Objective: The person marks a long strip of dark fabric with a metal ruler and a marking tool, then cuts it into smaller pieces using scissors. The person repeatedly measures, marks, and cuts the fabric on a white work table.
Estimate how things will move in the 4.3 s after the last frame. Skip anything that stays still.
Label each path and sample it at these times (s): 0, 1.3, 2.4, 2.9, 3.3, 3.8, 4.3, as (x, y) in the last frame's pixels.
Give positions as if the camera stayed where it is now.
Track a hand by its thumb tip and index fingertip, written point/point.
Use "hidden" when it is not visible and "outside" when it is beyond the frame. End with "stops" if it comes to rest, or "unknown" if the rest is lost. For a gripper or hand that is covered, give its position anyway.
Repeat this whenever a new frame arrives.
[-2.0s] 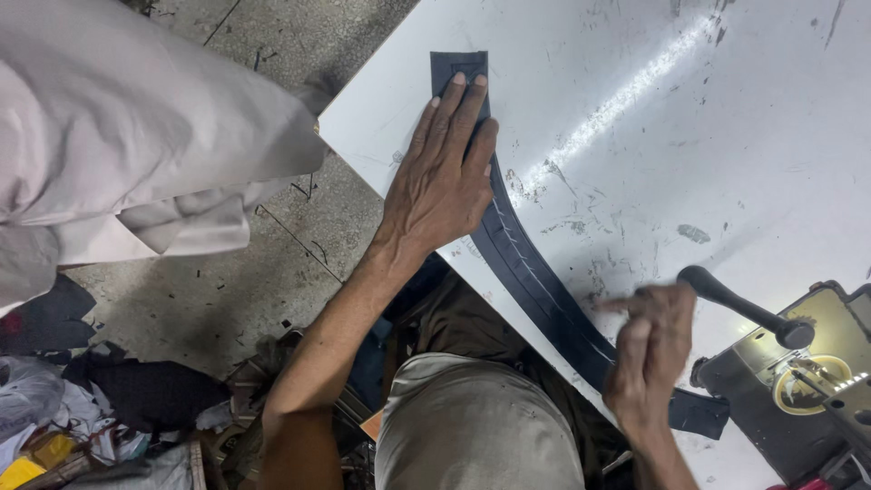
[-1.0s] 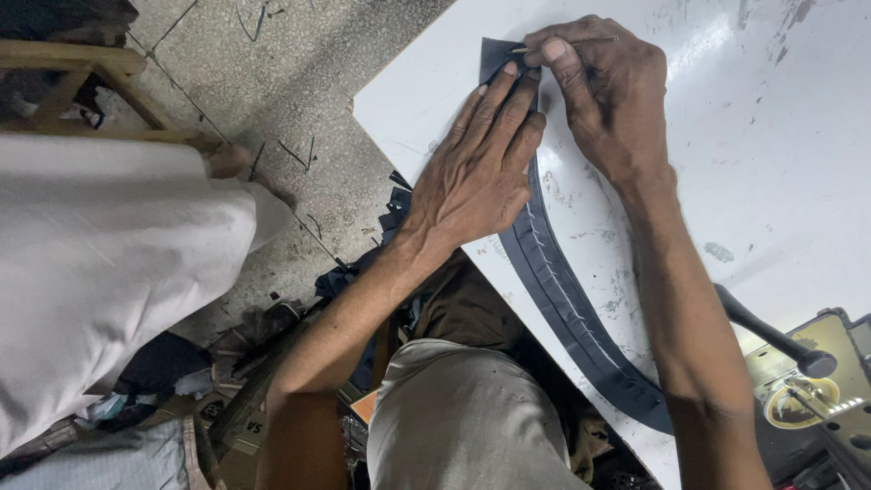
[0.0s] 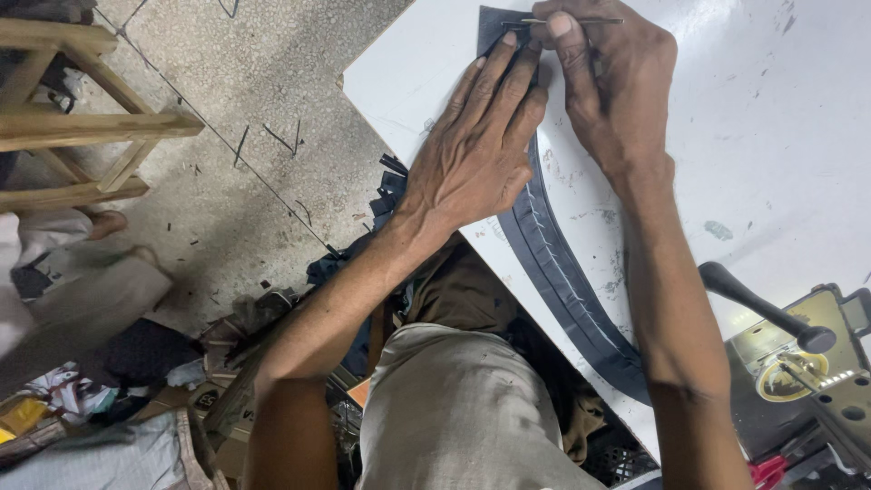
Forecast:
wide curved dark fabric strip: (528, 256) (528, 256) (528, 256) (528, 256) (528, 256) (561, 242) (642, 141)
narrow notched dark fabric strip: (548, 250) (548, 250) (548, 250) (578, 260) (530, 373) (572, 440) (572, 440)
thin metal marking tool: (569, 20) outside hidden hidden hidden hidden hidden
left hand: (515, 154)/(542, 93) (559, 171)/(551, 112) outside (603, 386)/(632, 362) (564, 432)/(579, 429) (651, 382)/(671, 349) (679, 319)/(711, 323)
right hand: (564, 17)/(545, 19) outside outside (722, 446)/(748, 448) (720, 462)/(732, 467) outside outside

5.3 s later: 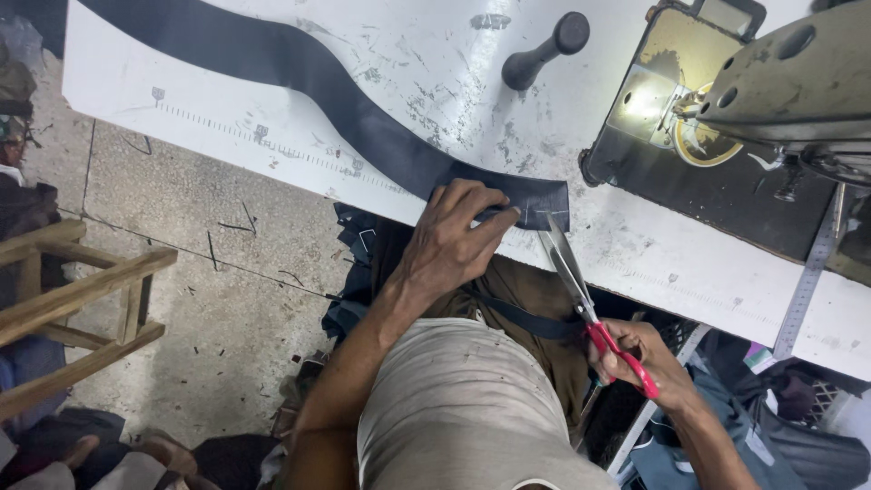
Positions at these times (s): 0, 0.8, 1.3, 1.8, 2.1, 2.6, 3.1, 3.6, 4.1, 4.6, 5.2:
wide curved dark fabric strip: (327, 87) (333, 100) (335, 107) (340, 114) (328, 100) (313, 80) (436, 27) (437, 30) (440, 55) (460, 77) (451, 85)
red-handled scissors: (595, 324) (604, 317) (609, 319) (616, 320) (701, 320) (759, 240) stops
left hand: (499, 228)/(513, 213) (498, 234)/(513, 216) (500, 235)/(512, 218) (501, 237)/(513, 220) (430, 196)/(461, 149) (394, 166)/(418, 151) (377, 8)/(394, 2) (481, 193)/(480, 156) (479, 217)/(484, 194) (480, 224)/(474, 215) (461, 214)/(472, 190)
right hand: (602, 359)/(601, 362) (595, 355)/(620, 356) (596, 355)/(619, 355) (609, 360)/(635, 361) (670, 350)/(683, 350) (622, 260)/(671, 219) (496, 203)/(490, 198) (536, 110)/(573, 31) (832, 300)/(860, 307) (543, 239)/(555, 204) (488, 185)/(504, 173)

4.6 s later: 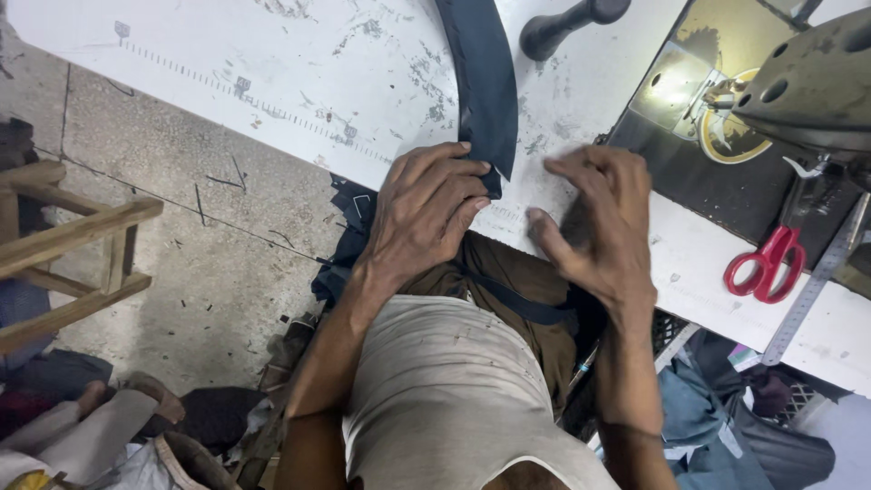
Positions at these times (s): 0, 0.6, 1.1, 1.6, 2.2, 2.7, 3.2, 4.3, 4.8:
wide curved dark fabric strip: (474, 34) (470, 44) (467, 35) (457, 24) (464, 33) (473, 34) (401, 35) outside outside
narrow notched dark fabric strip: (524, 306) (524, 306) (524, 306) (524, 306) (524, 306) (524, 306) (524, 306) (548, 212) (445, 153)
dark metal pestle-shaped hammer: (572, 20) (572, 20) (572, 20) (572, 20) (558, 151) (531, 156) (665, 85) (656, 57) (656, 57)
left hand: (483, 203)/(477, 193) (463, 191)/(477, 165) (464, 189)/(480, 159) (461, 189)/(477, 157) (461, 186)/(476, 157) (459, 182)/(464, 169) (376, 129)/(369, 116) (415, 144)/(451, 131) (432, 179)/(446, 152)
right hand: (549, 222)/(565, 186) (495, 161)/(514, 149) (499, 162)/(517, 158) (552, 97)/(591, 64) (522, 158)/(525, 144) (496, 169)/(496, 157) (613, 91)/(618, 87) (716, 279)/(711, 250) unknown

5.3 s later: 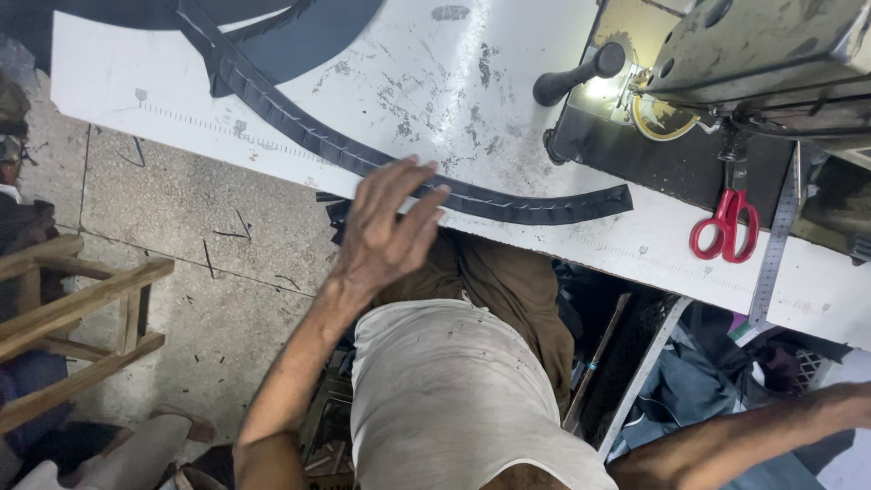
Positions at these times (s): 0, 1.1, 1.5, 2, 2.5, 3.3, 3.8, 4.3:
narrow notched dark fabric strip: (388, 169) (397, 171) (400, 177) (406, 179) (401, 183) (401, 189) (435, 198) (435, 198)
gray-handled glue brush: hidden (791, 325) (762, 273) (361, 113) (228, 77) (318, 151) (571, 227) (768, 266)
left hand: (442, 209)/(444, 186) (668, 267)/(694, 204) (464, 191)/(439, 159) (347, 178)/(325, 157) (351, 181)/(324, 157) (347, 182)/(313, 179) unknown
right hand: (829, 303)/outside (856, 385)/(827, 361) (803, 310)/(784, 303) (381, 103)/(380, 96) (234, 75)/(235, 63) (320, 152)/(322, 143) (595, 245)/(606, 232) (761, 259)/(761, 267)

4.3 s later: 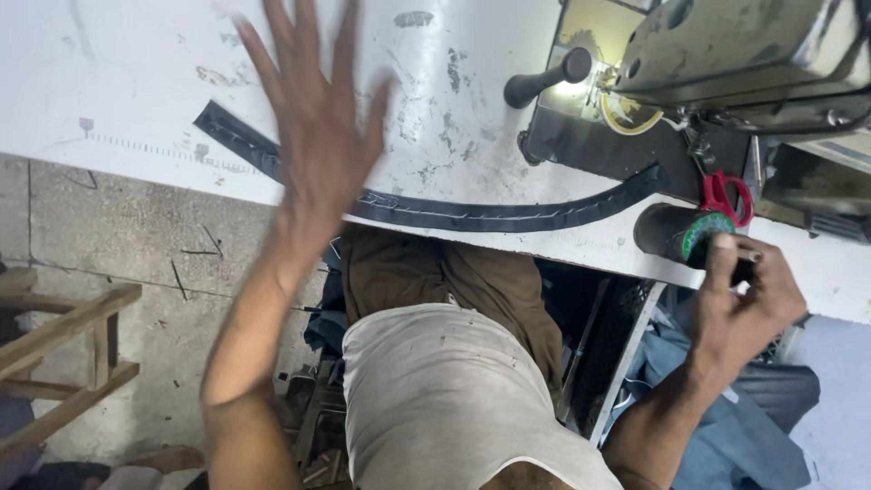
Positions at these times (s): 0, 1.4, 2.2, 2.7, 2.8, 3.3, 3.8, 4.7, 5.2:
narrow notched dark fabric strip: (422, 214) (277, 161) (258, 152) (249, 143) (250, 149) (193, 126) (182, 132) (228, 142) (319, 182)
gray-handled glue brush: (742, 255) (370, 203) (489, 206) (476, 225) (504, 225) (520, 212) (453, 221) (538, 239) (416, 207)
left hand: (394, 75)/outside (305, 186)/(219, 143) (322, 188)/(216, 140) (325, 184)/(216, 140) (328, 187)/(219, 140) (332, 187)/(225, 137) (403, 222)/(399, 201) (448, 245)/(439, 215) (464, 280)/(469, 254)
right hand: (735, 249)/(734, 255) (372, 209)/(381, 201) (497, 219)/(504, 209) (487, 235)/(497, 225) (510, 225)/(517, 218) (518, 224)/(532, 213) (452, 248)/(464, 226) (555, 246)/(560, 235) (426, 211)/(429, 198)

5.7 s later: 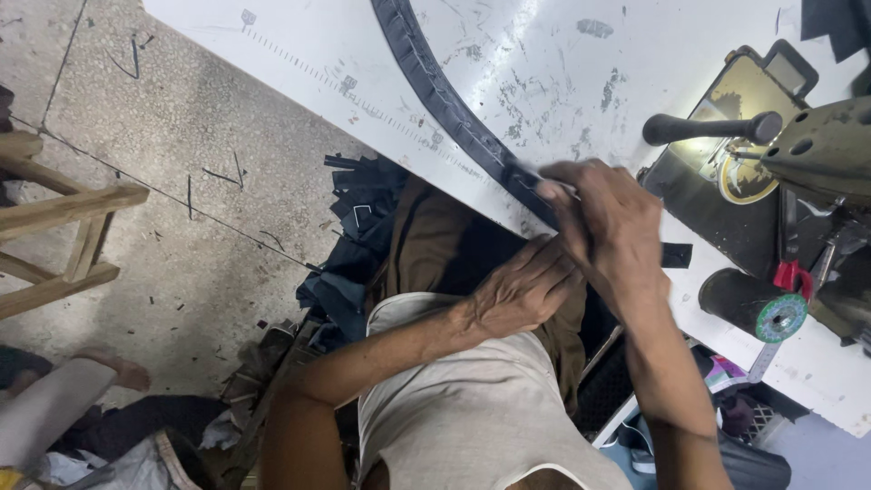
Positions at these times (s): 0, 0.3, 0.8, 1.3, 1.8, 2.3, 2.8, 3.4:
narrow notched dark fabric strip: (476, 139) (458, 128) (448, 111) (447, 115) (439, 110) (449, 111) (462, 122) (483, 117)
gray-handled glue brush: (547, 181) (502, 138) (427, 9) outside outside outside (556, 118) (719, 297)
left hand: (558, 285)/(573, 268) (547, 255)/(550, 249) (415, 78)/(399, 43) (406, 76)/(388, 41) (404, 71)/(386, 36) (408, 76)/(390, 40) (408, 76)/(387, 37) (562, 232)/(595, 195)
right hand: (538, 183)/(547, 174) (496, 139)/(508, 132) (439, 16)/(449, 11) outside outside outside outside (779, 333)/(768, 311)

